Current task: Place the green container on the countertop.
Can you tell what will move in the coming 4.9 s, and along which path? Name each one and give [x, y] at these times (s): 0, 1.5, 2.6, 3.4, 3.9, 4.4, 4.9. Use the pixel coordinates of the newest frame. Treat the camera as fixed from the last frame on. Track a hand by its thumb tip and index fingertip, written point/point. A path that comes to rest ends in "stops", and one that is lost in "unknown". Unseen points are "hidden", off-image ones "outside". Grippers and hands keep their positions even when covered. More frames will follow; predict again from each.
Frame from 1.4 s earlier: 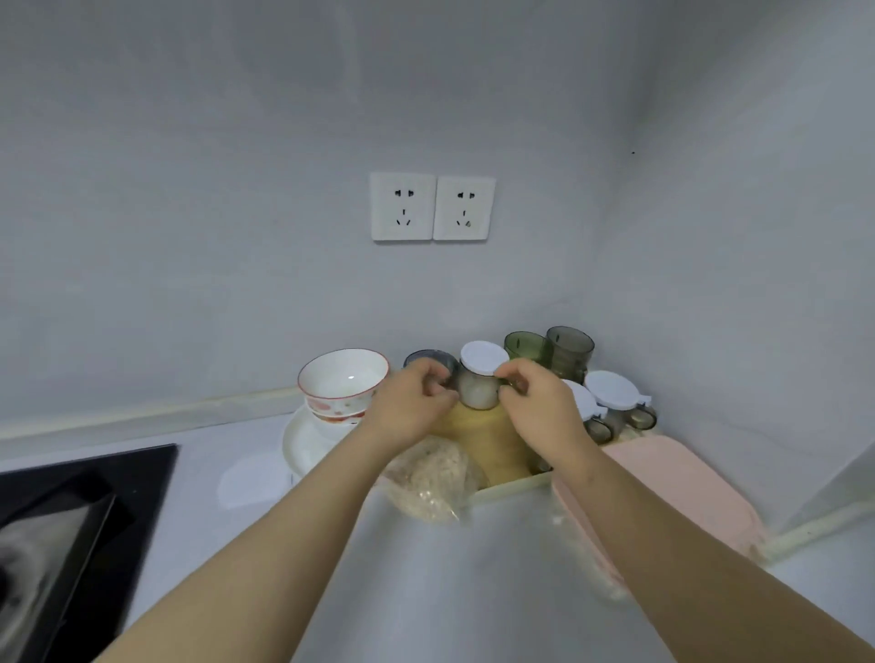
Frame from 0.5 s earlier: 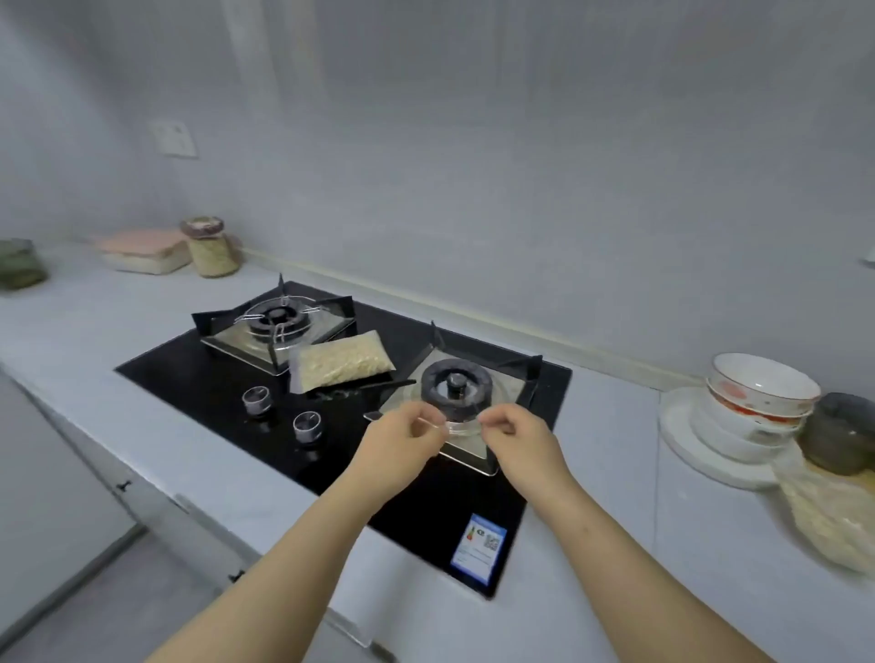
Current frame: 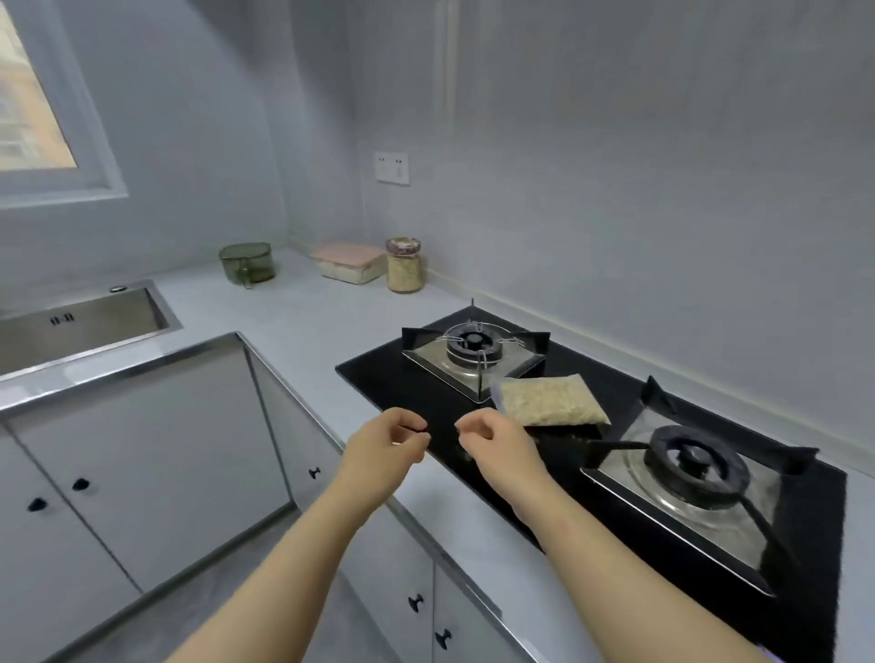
green transparent container with handle: [247, 262] [247, 262] [259, 253] [259, 265] [255, 304] [253, 440] outside
left hand: [424, 429]/[430, 425] [237, 259]/[240, 260] [258, 262]/[255, 261] [235, 252]/[226, 277] [227, 268]/[246, 302] [290, 411]/[288, 432] outside
right hand: [463, 432]/[451, 419] [275, 269]/[270, 268] [291, 270]/[285, 267] [269, 261]/[279, 280] [267, 302]/[279, 315] [313, 464]/[310, 473] outside

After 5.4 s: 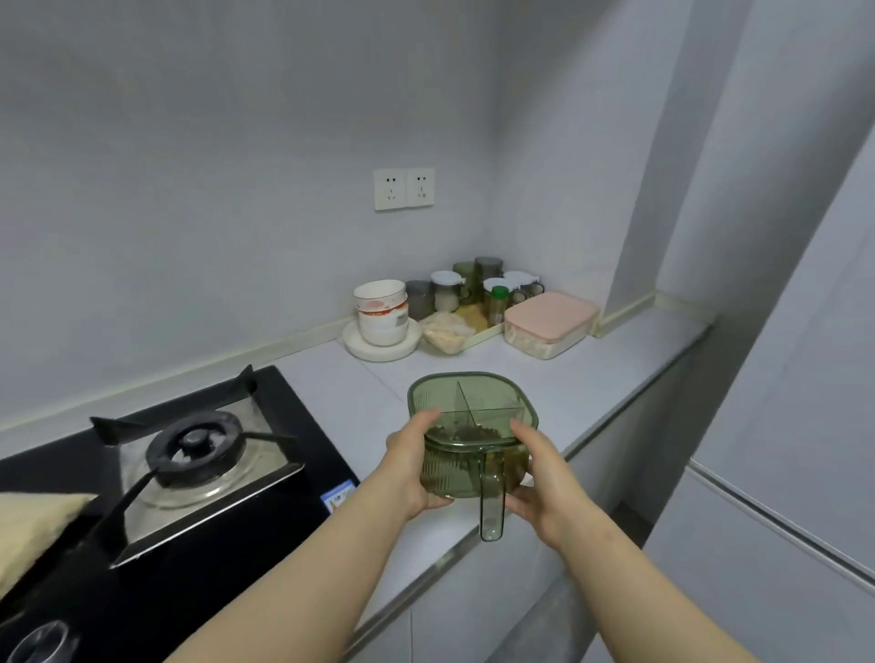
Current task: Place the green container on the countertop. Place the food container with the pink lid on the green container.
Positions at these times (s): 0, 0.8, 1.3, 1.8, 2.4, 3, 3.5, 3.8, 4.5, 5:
green transparent container with handle: [473, 433] [505, 351] [500, 340] [498, 339] [502, 336] [470, 351] stops
left hand: [444, 411]/[451, 430] [492, 347]/[499, 357] [493, 336]/[492, 350] [493, 334]/[495, 342] [480, 329]/[464, 341] [203, 459]/[217, 455] unknown
right hand: [506, 422]/[495, 427] [528, 345]/[521, 341] [521, 332]/[519, 338] [519, 331]/[517, 338] [535, 316]/[540, 323] [245, 446]/[236, 444] outside unknown

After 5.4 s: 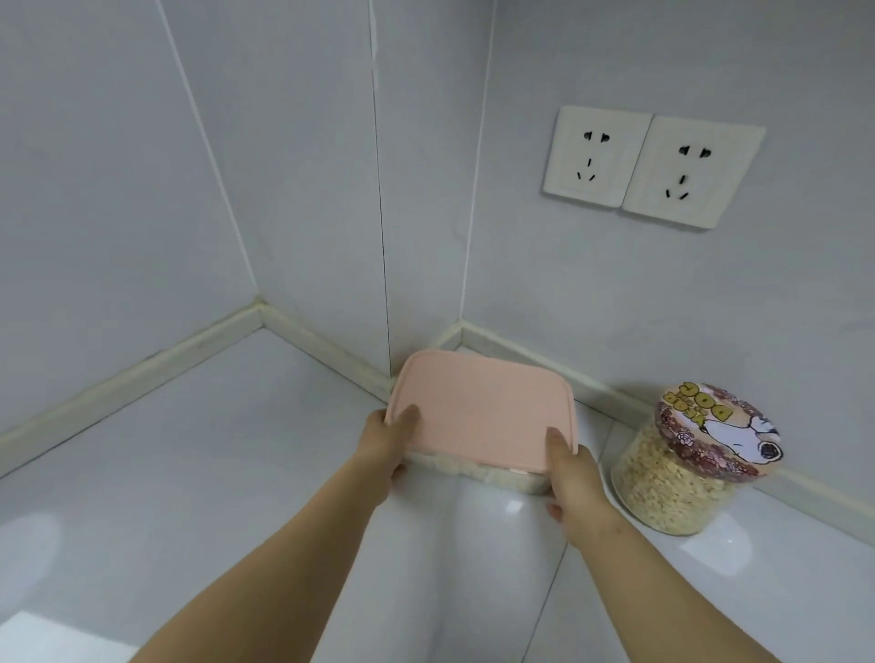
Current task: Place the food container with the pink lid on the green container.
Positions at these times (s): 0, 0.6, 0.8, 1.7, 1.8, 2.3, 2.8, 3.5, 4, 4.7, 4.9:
food container with pink lid: [481, 417] [482, 419] [480, 420] [477, 454] [488, 467] outside hidden hidden hidden hidden hidden
left hand: [411, 407]/[404, 414] [402, 407]/[397, 416] [401, 411]/[396, 419] [390, 450]/[383, 451] [392, 453]/[385, 450] outside unknown
right hand: [551, 425]/[549, 440] [553, 428]/[554, 455] [552, 430]/[553, 459] [560, 471]/[560, 474] [580, 480]/[583, 485] outside unknown

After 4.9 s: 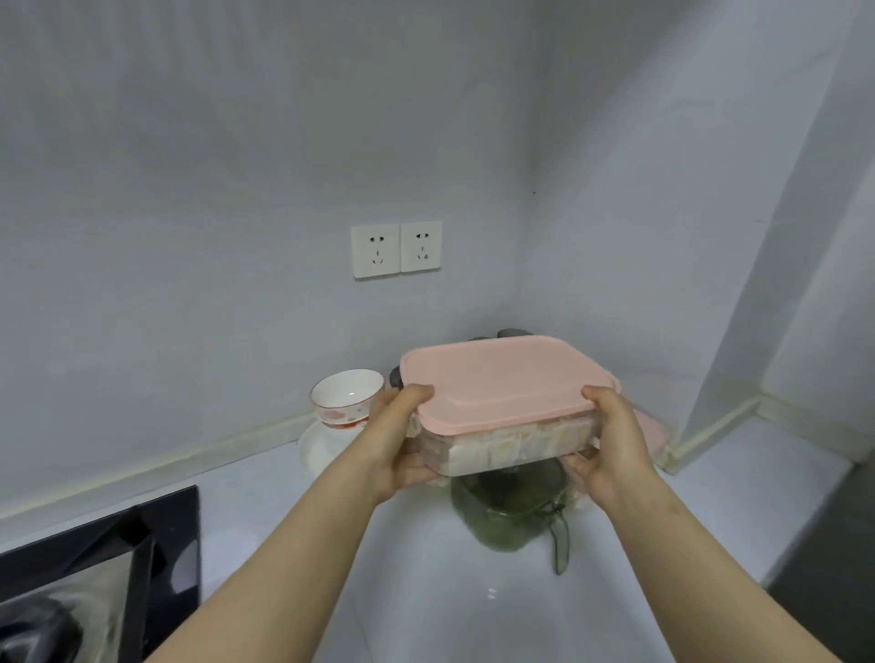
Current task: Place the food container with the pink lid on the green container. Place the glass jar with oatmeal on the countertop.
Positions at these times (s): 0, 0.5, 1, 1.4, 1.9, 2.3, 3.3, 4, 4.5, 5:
food container with pink lid: [507, 402] [586, 410] [604, 416] [601, 416] [601, 413] [601, 399] stops
left hand: [434, 392]/[426, 400] [568, 385]/[537, 385] [591, 410]/[561, 400] [576, 423]/[560, 421] [567, 414]/[557, 412] [468, 381]/[478, 381] unknown
right hand: [580, 388]/[584, 382] [641, 387]/[643, 390] [643, 410]/[660, 401] [636, 415]/[650, 405] [623, 410]/[639, 413] [520, 379]/[518, 367] unknown

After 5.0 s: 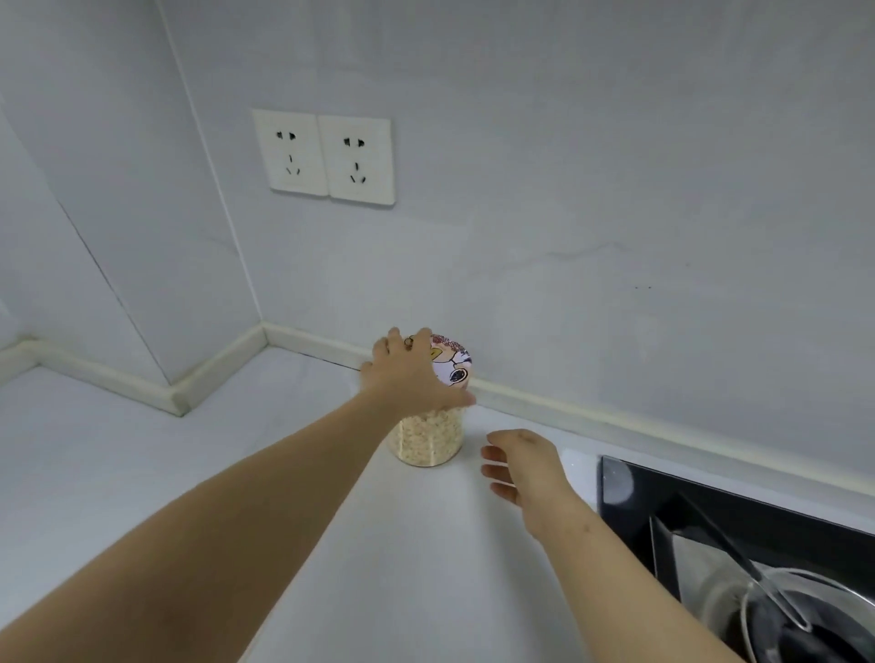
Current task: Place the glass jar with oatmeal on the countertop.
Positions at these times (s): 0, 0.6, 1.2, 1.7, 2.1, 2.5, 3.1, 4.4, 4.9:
glass oatmeal jar with patterned lid: [431, 406] [427, 431] [481, 475] [726, 626] hidden hidden hidden outside outside
left hand: [472, 392]/[424, 324] [453, 419]/[414, 348] [549, 510]/[446, 310] outside/[778, 572] unknown
right hand: [491, 438]/[487, 439] [508, 467]/[505, 468] [559, 447]/[488, 453] outside/[758, 616] unknown

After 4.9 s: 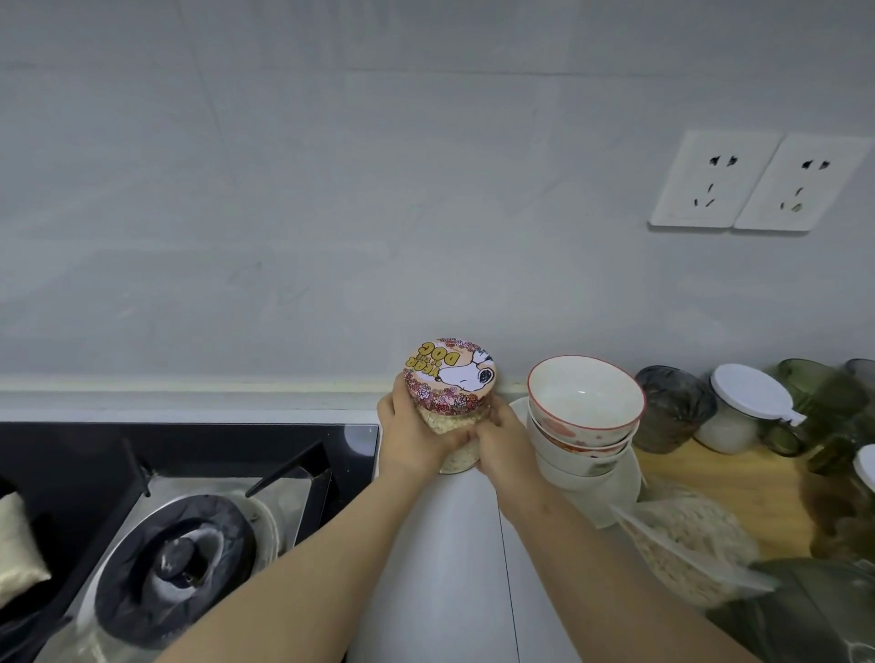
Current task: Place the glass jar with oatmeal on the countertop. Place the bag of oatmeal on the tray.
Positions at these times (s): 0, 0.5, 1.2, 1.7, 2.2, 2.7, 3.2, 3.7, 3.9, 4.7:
clear zip bag of oatmeal: [18, 550] [18, 550] [18, 550] [18, 550] outside outside outside outside [25, 508] [651, 442]
left hand: [473, 430]/[418, 365] [453, 440]/[402, 391] [202, 570]/[221, 562] outside outside outside outside outside outside [592, 421]/[591, 401]
right hand: [465, 437]/[449, 395] [485, 441]/[469, 420] [301, 585]/[279, 595] outside outside outside outside outside outside [838, 465]/[792, 425]

